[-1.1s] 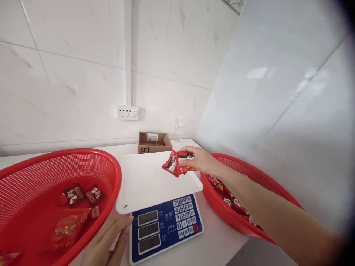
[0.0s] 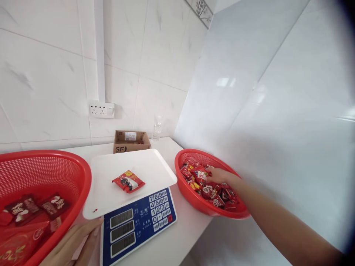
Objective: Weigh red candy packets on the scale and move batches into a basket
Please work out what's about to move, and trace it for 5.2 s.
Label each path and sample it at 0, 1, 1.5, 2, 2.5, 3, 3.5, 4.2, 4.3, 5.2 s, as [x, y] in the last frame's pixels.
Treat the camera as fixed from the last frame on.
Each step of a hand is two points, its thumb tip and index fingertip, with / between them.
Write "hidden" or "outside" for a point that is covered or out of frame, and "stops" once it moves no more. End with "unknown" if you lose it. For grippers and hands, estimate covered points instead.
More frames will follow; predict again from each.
small red and cream candy packet: hidden hidden hidden [182, 161] [139, 169] [138, 169] [140, 172] [142, 170] hidden hidden
small red candy packet with white logo: hidden hidden [211, 187] [189, 162] [150, 165] hidden hidden hidden hidden hidden

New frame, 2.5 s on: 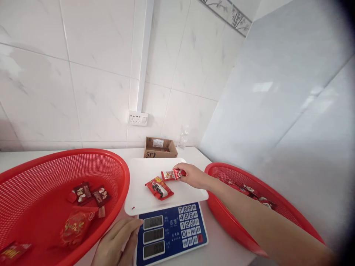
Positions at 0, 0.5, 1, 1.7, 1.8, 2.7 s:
right hand: [179, 179]/[172, 174] [173, 182]/[174, 178] [173, 185]/[167, 175] [164, 202]/[156, 189] [166, 198]/[159, 183] [174, 194]/[167, 178]

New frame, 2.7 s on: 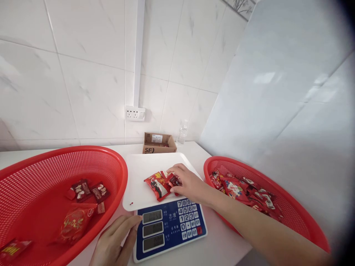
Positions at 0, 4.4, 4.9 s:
small red and black candy packet: [174, 180] [176, 188] [176, 188]
right hand: [173, 189]/[166, 174] [241, 203]/[239, 202] [247, 215]/[240, 210]

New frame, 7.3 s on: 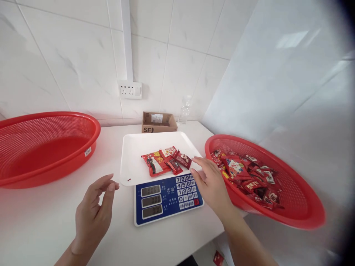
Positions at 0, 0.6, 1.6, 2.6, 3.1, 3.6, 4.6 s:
small red candy packet with white logo: [181, 159] [181, 159] [181, 159] [181, 159] [181, 159] [181, 159] [177, 152]
small red and black candy packet: [174, 166] [174, 166] [169, 166] [168, 161] [172, 167] stops
dark red candy packet: [184, 160] [200, 154] hidden hidden hidden hidden hidden
red plastic basket with white sticker: [43, 148] [43, 148] [43, 148] [43, 148] [32, 168] [25, 180] [25, 180]
left hand: [113, 185]/[111, 176] [113, 185]/[111, 176] [122, 190]/[126, 181] [146, 168]/[147, 156] unknown
right hand: [193, 170]/[190, 161] [198, 155]/[196, 147] [176, 165]/[172, 157] [172, 166]/[168, 154] [217, 179]/[215, 166] stops

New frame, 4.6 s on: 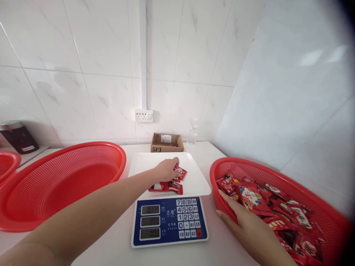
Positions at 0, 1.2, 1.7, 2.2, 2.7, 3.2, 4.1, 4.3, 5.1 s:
large red packet with yellow, black and white print: [160, 185] [160, 185] [157, 178] [163, 177] [165, 178] [165, 178] [169, 179] [166, 175] [167, 172]
small red and cream candy packet: hidden [140, 182] [147, 181] [148, 182] [150, 182] [150, 184] [156, 181] [157, 183] hidden
small red candy packet with white logo: [180, 173] [144, 166] [143, 168] [148, 171] [147, 169] [169, 165] hidden hidden hidden
small red and black candy packet: [176, 188] [173, 179] [175, 180] [177, 182] [179, 183] [179, 183] hidden hidden hidden
left hand: [181, 173]/[178, 168] [146, 166]/[143, 165] [141, 169]/[146, 159] [148, 176]/[149, 171] [151, 173]/[149, 170] [156, 174]/[155, 165] [161, 189]/[163, 174] [156, 188]/[162, 174] [165, 172]/[160, 159]
right hand: [220, 209]/[219, 194] [173, 182]/[168, 174] [162, 185]/[155, 173] [164, 179]/[161, 170] [174, 158]/[175, 157] [172, 163]/[171, 162] [169, 189]/[162, 171] [172, 178]/[161, 170] [166, 179]/[159, 168]

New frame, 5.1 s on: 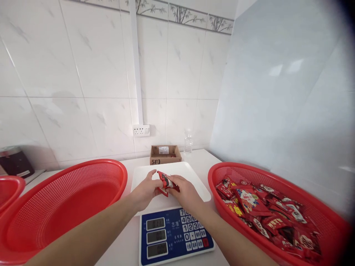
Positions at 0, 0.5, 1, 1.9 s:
large red packet with yellow, black and white print: [168, 183] [167, 180] [170, 190] [158, 189]
small red candy packet with white logo: hidden hidden [169, 170] [158, 174]
left hand: [166, 182]/[160, 170] [164, 173]/[154, 165] [171, 171]/[175, 176] [161, 172]/[163, 173]
right hand: [168, 190]/[160, 179] [165, 185]/[164, 174] [168, 156]/[167, 158] [162, 165]/[157, 159]

